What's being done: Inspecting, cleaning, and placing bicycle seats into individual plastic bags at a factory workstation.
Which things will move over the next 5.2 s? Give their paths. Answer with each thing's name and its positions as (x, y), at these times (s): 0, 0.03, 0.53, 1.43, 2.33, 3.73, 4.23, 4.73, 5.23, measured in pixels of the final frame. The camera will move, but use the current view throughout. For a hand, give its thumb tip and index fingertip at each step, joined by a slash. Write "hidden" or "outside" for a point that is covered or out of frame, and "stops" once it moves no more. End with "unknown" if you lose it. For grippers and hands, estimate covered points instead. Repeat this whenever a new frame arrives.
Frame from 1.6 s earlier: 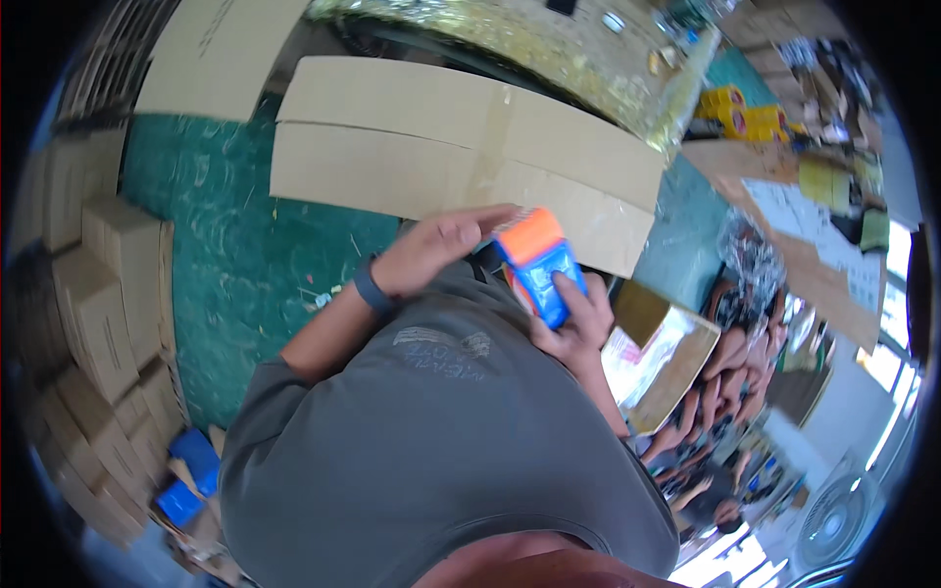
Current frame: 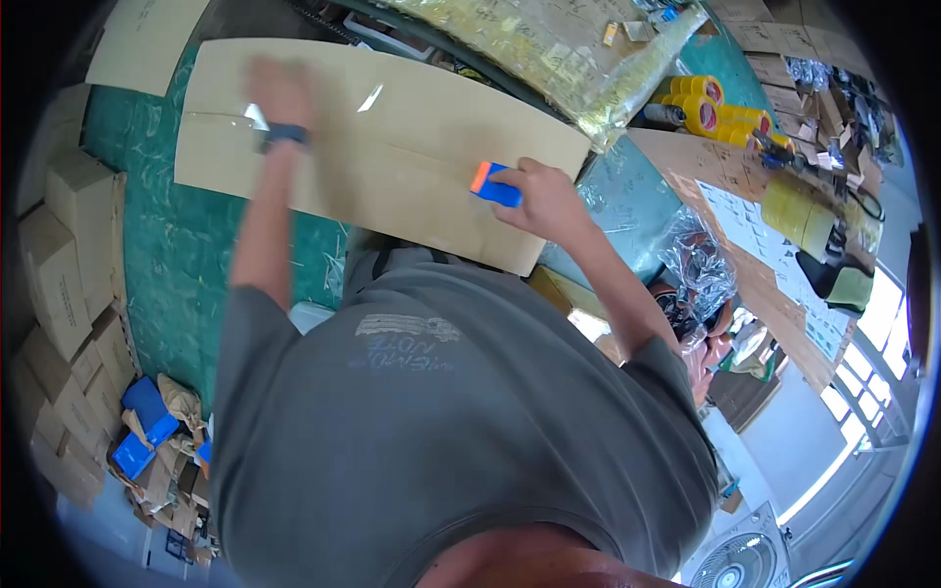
orange and blue tape dispenser: (497, 184) (498, 185) (546, 204) (592, 61) stops
large cardboard box: (382, 147) (388, 148) (407, 154) (313, 160) (353, 113) (583, 231) stops
bagged brown bicycle seat: hidden hidden hidden hidden hidden (582, 355) (677, 309) (663, 208) (661, 235)
bagged brown bicycle seat: hidden hidden hidden hidden hidden (541, 373) (618, 393) (635, 179) (635, 179)
brown bicycle seat: hidden hidden hidden hidden hidden (674, 347) (674, 347) (664, 296) (580, 364)
left hand: (296, 74)/(253, 67) (363, 76)/(317, 57) (455, 131)/(414, 87) (164, 115)/(161, 130) (177, 80)/(210, 72) (578, 351)/(599, 337) (650, 322)/(661, 305) (618, 212)/(634, 187) (662, 238)/(675, 210)
right hand: (505, 206)/(500, 182) (504, 207)/(500, 183) (540, 214)/(543, 194) (545, 177)/(552, 199) (528, 279)/(510, 229) (556, 394)/(535, 411) (628, 425)/(632, 429) (660, 309)/(682, 321) (682, 343)/(703, 348)

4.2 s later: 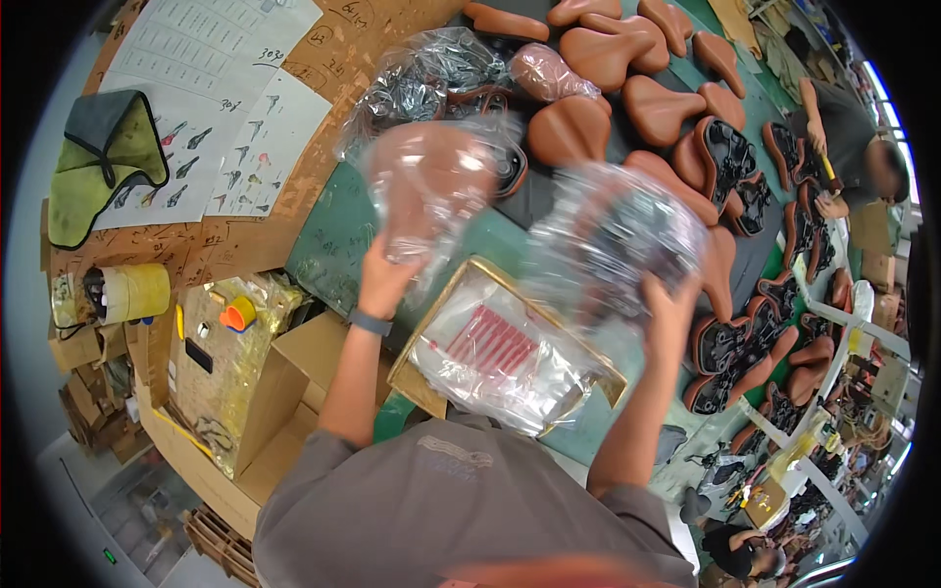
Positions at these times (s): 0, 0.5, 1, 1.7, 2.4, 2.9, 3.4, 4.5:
bagged brown bicycle seat: (429, 179) (340, 196) (371, 189) (381, 196) (372, 185) stops
bagged brown bicycle seat: (620, 243) (318, 247) stops
bagged brown bicycle seat: (551, 73) (551, 73) (551, 73) (467, 139) (488, 137) stops
brown bicycle seat: (507, 165) (470, 151) (583, 281) stops
brown bicycle seat: (718, 265) (718, 265) (718, 265) (718, 265) (699, 294) (612, 435) stops
brown bicycle seat: (716, 345) (716, 345) (716, 345) (716, 345) (716, 345) (719, 344) (690, 323) hidden
brown bicycle seat: (710, 391) (710, 391) (710, 391) (710, 391) (710, 391) (708, 384) (739, 403) (768, 376)
brown bicycle seat: (755, 373) (755, 373) (755, 373) (755, 373) (755, 373) (755, 373) (755, 373) (738, 354)
left hand: (426, 257)/(411, 227) (341, 271)/(311, 261) (369, 194)/(333, 186) (375, 217)/(348, 198) (614, 446)/(621, 437) (704, 363)/(720, 325) (680, 337)/(681, 314) (732, 382)/(732, 346)
right hand: (647, 277)/(679, 247) (487, 158)/(504, 115) (552, 101)/(561, 53) (492, 180)/(493, 163) (679, 321)/(709, 309) (713, 397)/(721, 413) (751, 424)/(743, 418) (755, 441)/(757, 443)

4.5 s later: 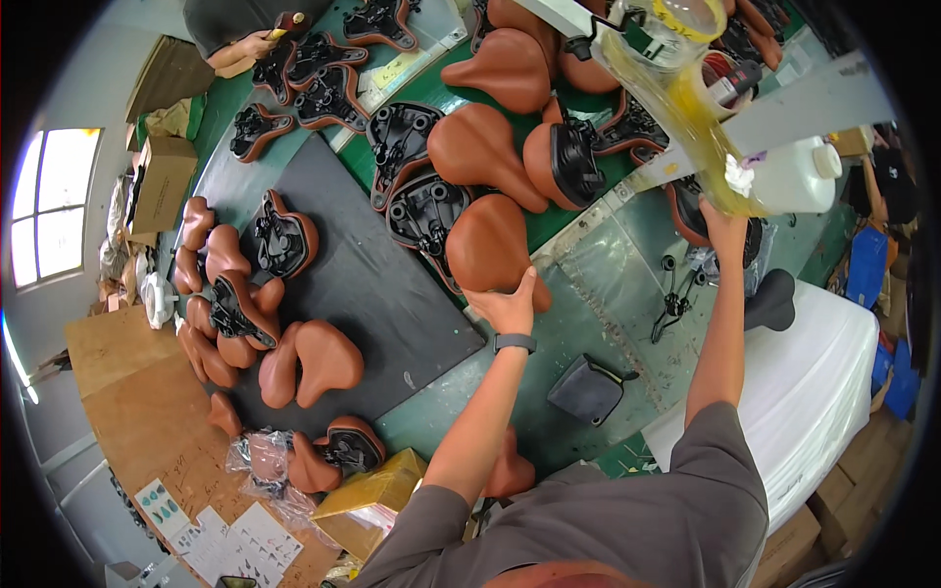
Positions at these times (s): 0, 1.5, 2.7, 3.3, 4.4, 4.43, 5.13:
brown bicycle seat: (507, 470) (496, 456) (548, 437) (399, 509) (363, 522) (358, 526) (311, 510)
clear plastic bag: hidden hidden hidden (379, 532) (369, 528) (367, 525) (315, 514)
left hand: (530, 269)/(462, 272) (474, 478)/(468, 469) (443, 480)/(440, 477) (374, 569)/(371, 570) (336, 574)/(332, 565) (338, 573)/(336, 565) (329, 564)/(322, 560)
right hand: (701, 196)/(712, 184) (460, 414)/(443, 385) (526, 485)/(529, 482) (411, 573)/(403, 549) (376, 581)/(370, 567) (375, 587)/(368, 571) (300, 453)/(275, 448)

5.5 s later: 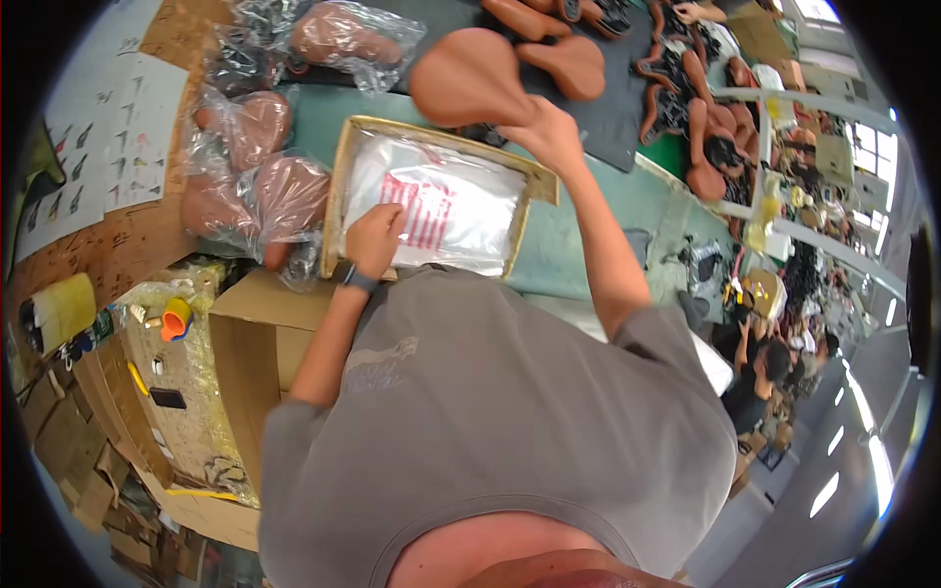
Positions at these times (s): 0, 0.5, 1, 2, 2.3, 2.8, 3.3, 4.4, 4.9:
brown bicycle seat: (482, 135) (482, 135) (482, 135) (479, 104) (579, 169) (562, 250) (540, 246) (543, 254) (548, 249)
brown bicycle seat: (468, 82) (562, 291) (530, 236) (272, 136) (250, 182) stops
clear plastic bag: (434, 206) (424, 211) (419, 211) (276, 140) (246, 179) stops
clear plastic bag: hidden hidden hidden hidden (434, 216) (432, 218) (426, 213) (453, 262) (453, 262)
left hand: (403, 215)/(397, 208) (497, 230)/(491, 227) (450, 220)/(454, 218) (360, 161)/(298, 134) (485, 223)/(479, 221) (470, 222)/(470, 231) (451, 210)/(450, 216) (535, 233)/(525, 201) (537, 239)/(521, 190)
right hand: (507, 130)/(520, 118) (553, 311)/(550, 304) (537, 297)/(542, 269) (492, 83)/(480, 104) (612, 173)/(578, 173) (587, 285)/(588, 270) (538, 301)/(558, 265) (565, 303)/(599, 277) (569, 296)/(608, 276)

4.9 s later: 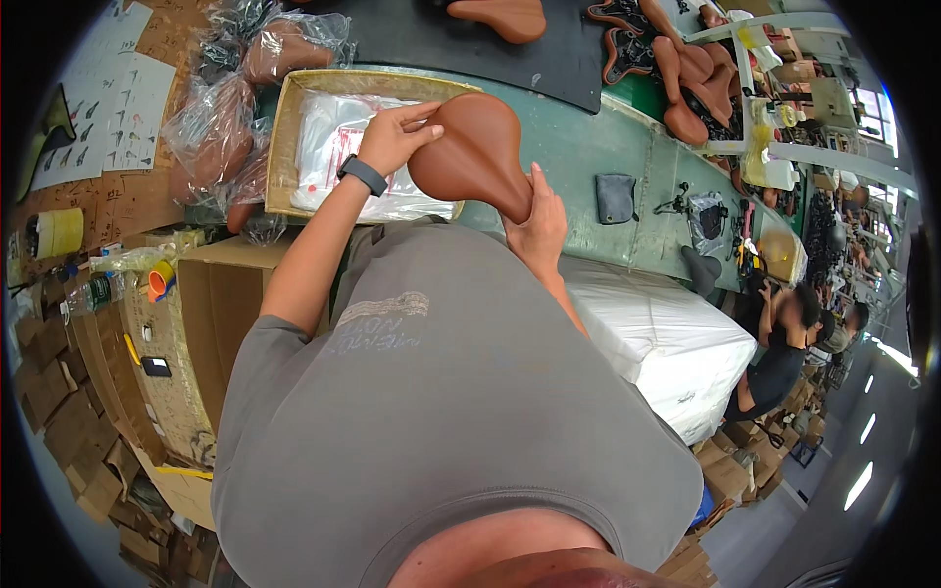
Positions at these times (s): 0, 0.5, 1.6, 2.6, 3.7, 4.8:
brown bicycle seat: (470, 151) (492, 163) (532, 96) hidden hidden hidden
brown bicycle seat: (504, 18) (504, 18) (504, 18) (504, 18) (504, 18) (542, 158)
brown bicycle seat: hidden hidden (419, 189) (277, 77) stops
brown bicycle seat: hidden hidden hidden (525, 194) (413, 167) (277, 62)
clear plastic bag: (346, 154) (346, 154) (376, 147) (276, 75) stops
clear plastic bag: hidden hidden hidden (364, 172) (375, 136) (280, 56)
left hand: (448, 134)/(436, 99) (466, 126)/(455, 109) (403, 158)/(407, 150) (440, 175)/(432, 172) (381, 149)/(389, 142) (464, 164)/(463, 164)
right hand: (505, 205)/(536, 165) (512, 218)/(552, 178) (430, 211)/(446, 164) (571, 220)/(541, 219) (416, 188)/(436, 165) (540, 190)/(564, 189)

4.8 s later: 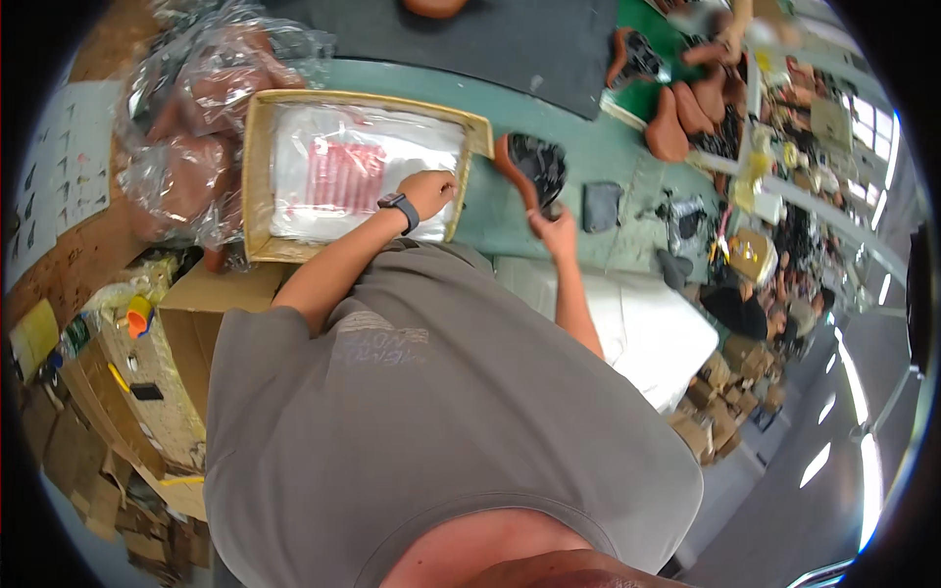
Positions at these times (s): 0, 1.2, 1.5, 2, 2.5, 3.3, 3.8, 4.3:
brown bicycle seat: (531, 169) (629, 310) (584, 281) (402, 217) (253, 158) (141, 52) hidden hidden
brown bicycle seat: hidden hidden hidden outside outside outside (503, 98) (533, 248)
clear plastic bag: (360, 173) (367, 175) (357, 175) (348, 227) (192, 172) (167, 44) hidden hidden
clear plastic bag: hidden hidden hidden hidden hidden (316, 147) (348, 166) (357, 176)
left hand: (453, 190)/(452, 186) (439, 177)/(423, 167) (418, 184)/(411, 182) (305, 234)/(312, 225) (210, 180)/(214, 154) (116, 134)/(107, 142) (415, 162)/(407, 160) (413, 175)/(416, 175)
right hand: (529, 211)/(552, 204) (610, 345)/(580, 318) (560, 313)/(566, 286) (425, 232)/(413, 209) (321, 207)/(324, 111) outside (494, 139)/(523, 120) (522, 267)/(515, 266)

